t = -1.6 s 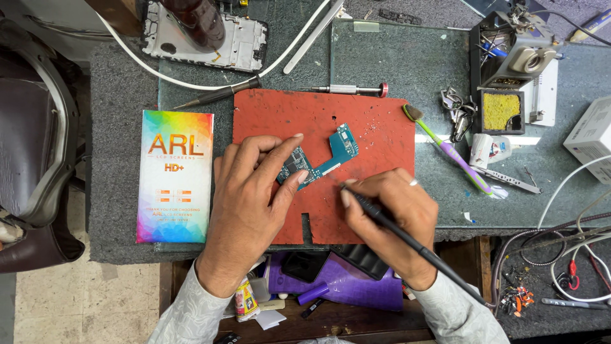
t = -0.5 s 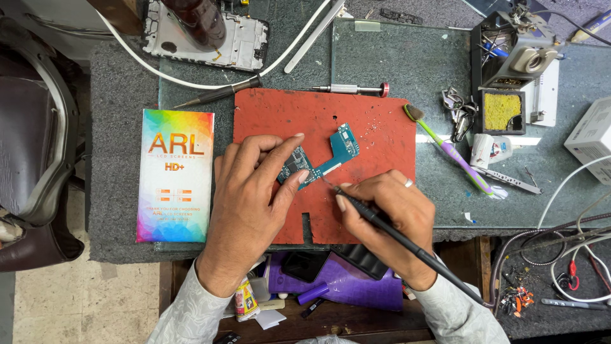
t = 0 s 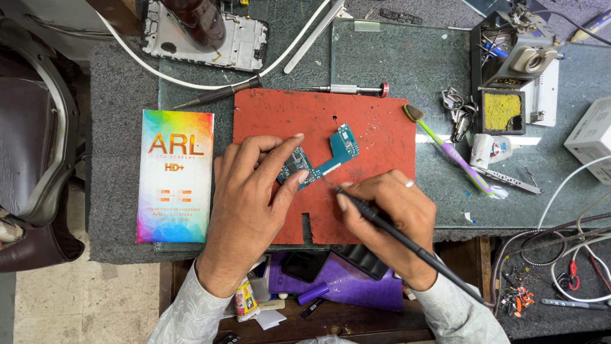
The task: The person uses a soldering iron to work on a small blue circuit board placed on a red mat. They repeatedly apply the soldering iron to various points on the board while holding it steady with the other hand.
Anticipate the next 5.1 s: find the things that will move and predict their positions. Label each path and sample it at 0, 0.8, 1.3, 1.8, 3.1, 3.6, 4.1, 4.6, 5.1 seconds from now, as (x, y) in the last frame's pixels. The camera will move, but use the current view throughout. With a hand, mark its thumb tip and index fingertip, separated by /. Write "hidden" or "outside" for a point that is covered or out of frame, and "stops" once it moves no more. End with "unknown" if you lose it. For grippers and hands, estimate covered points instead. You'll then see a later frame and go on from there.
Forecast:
black soldering iron: (399, 237) (399, 236) (398, 235) (411, 234) (413, 234) (412, 234) (403, 237) (406, 237) (410, 234)
right hand: (344, 197)/(353, 193) (344, 196)/(354, 191) (347, 193)/(356, 189) (355, 187)/(365, 185) (355, 188)/(363, 185) (352, 189)/(361, 185) (349, 193)/(358, 191) (352, 193)/(361, 190) (354, 191)/(363, 189)

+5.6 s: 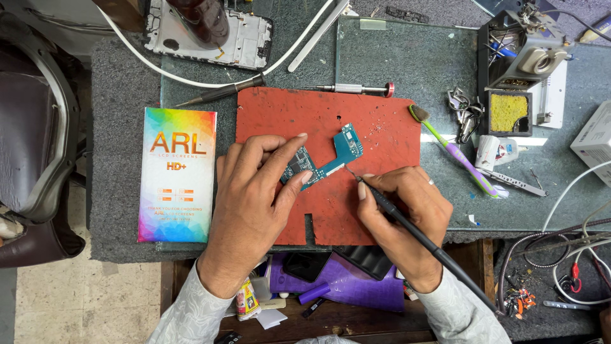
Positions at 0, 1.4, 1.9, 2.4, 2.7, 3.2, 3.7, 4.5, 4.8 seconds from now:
black soldering iron: (420, 235) (411, 237) (419, 235) (421, 237) (457, 217) (439, 235) (436, 232) (460, 229) (495, 232)
left hand: (310, 181)/(301, 138) (311, 180)/(302, 137) (311, 181)/(301, 138) (310, 179)/(303, 138) (301, 178)/(301, 137) (332, 189)/(328, 150) (331, 187)/(331, 155) (331, 192)/(331, 162) (327, 188)/(328, 160)
right hand: (361, 188)/(370, 186) (353, 194)/(362, 190) (360, 188)/(370, 188) (362, 187)/(372, 183) (400, 172)/(399, 170) (375, 186)/(379, 175) (376, 184)/(378, 173) (391, 176)/(402, 171) (451, 169)/(450, 166)

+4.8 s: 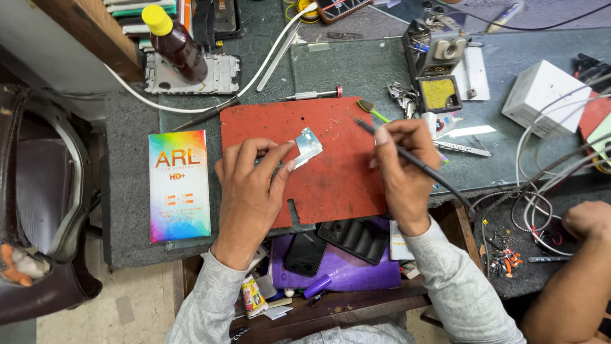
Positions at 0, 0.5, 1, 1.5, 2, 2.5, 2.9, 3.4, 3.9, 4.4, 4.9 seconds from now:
black soldering iron: (412, 160) (497, 61) (493, 68) stops
left hand: (295, 167)/(291, 145) (298, 181)/(284, 141) stops
right hand: (382, 130)/(383, 130) (478, 44)/(474, 49) (433, 214)/(435, 220) (409, 229)/(419, 223) (418, 229)/(431, 217) (414, 227)/(432, 219) (423, 224)/(432, 219) (419, 229)/(420, 221) (411, 228)/(423, 220) (410, 221)/(421, 211) (418, 223)/(426, 221)

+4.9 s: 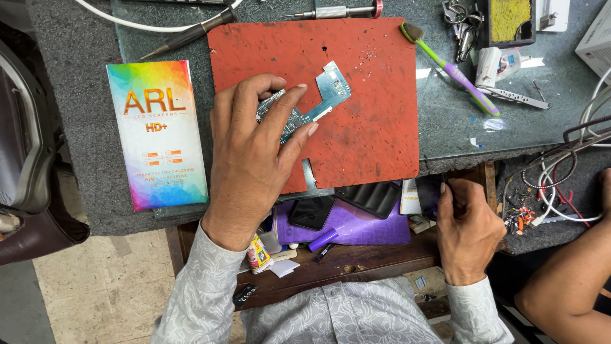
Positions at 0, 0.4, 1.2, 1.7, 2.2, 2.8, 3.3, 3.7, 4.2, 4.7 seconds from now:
black soldering iron: outside outside outside outside outside (554, 86) (566, 74) (561, 110) (438, 125) (428, 134)
left hand: (316, 131)/(301, 89) (315, 130)/(301, 88) (312, 135)/(300, 90) (256, 118)/(289, 57) (280, 99)/(292, 60) (293, 103)/(299, 73) (294, 102)/(302, 74) (296, 103)/(303, 72) (327, 134)/(311, 80) (314, 126)/(323, 99)
right hand: (446, 185)/(455, 183) (445, 188)/(452, 185) (468, 162)/(476, 164) outside outside (546, 35)/(549, 18) (572, 34)/(551, 33) (554, 48)/(528, 33) (382, 95)/(386, 73) (372, 105)/(374, 92)

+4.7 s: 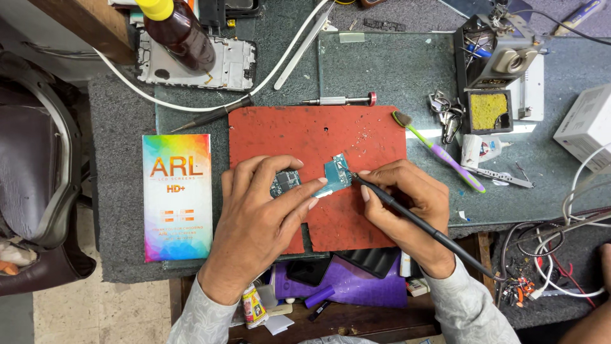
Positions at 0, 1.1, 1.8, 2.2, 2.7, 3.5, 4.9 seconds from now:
black soldering iron: (415, 220) (404, 226) (404, 226) (405, 226) (404, 225) (404, 223) (410, 225)

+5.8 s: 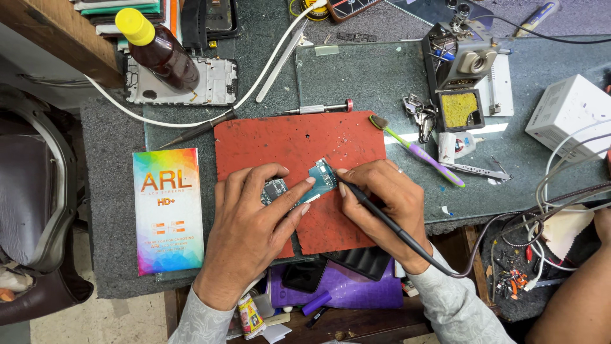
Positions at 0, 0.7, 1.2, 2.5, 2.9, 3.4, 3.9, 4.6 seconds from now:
black soldering iron: (388, 221) (385, 222) (384, 223) (401, 204) (398, 210) (395, 213) stops
small blue circuit board: (300, 194) (304, 209) (304, 209) (300, 193) stops
left hand: (305, 212)/(310, 181) (336, 245)/(331, 231) outside (319, 202)/(307, 165) (314, 207)/(307, 172) stops
right hand: (343, 189)/(344, 178) (342, 192)/(345, 183) (341, 194)/(344, 184) (352, 182)/(354, 168) (350, 187)/(351, 176) (348, 190)/(348, 177) stops

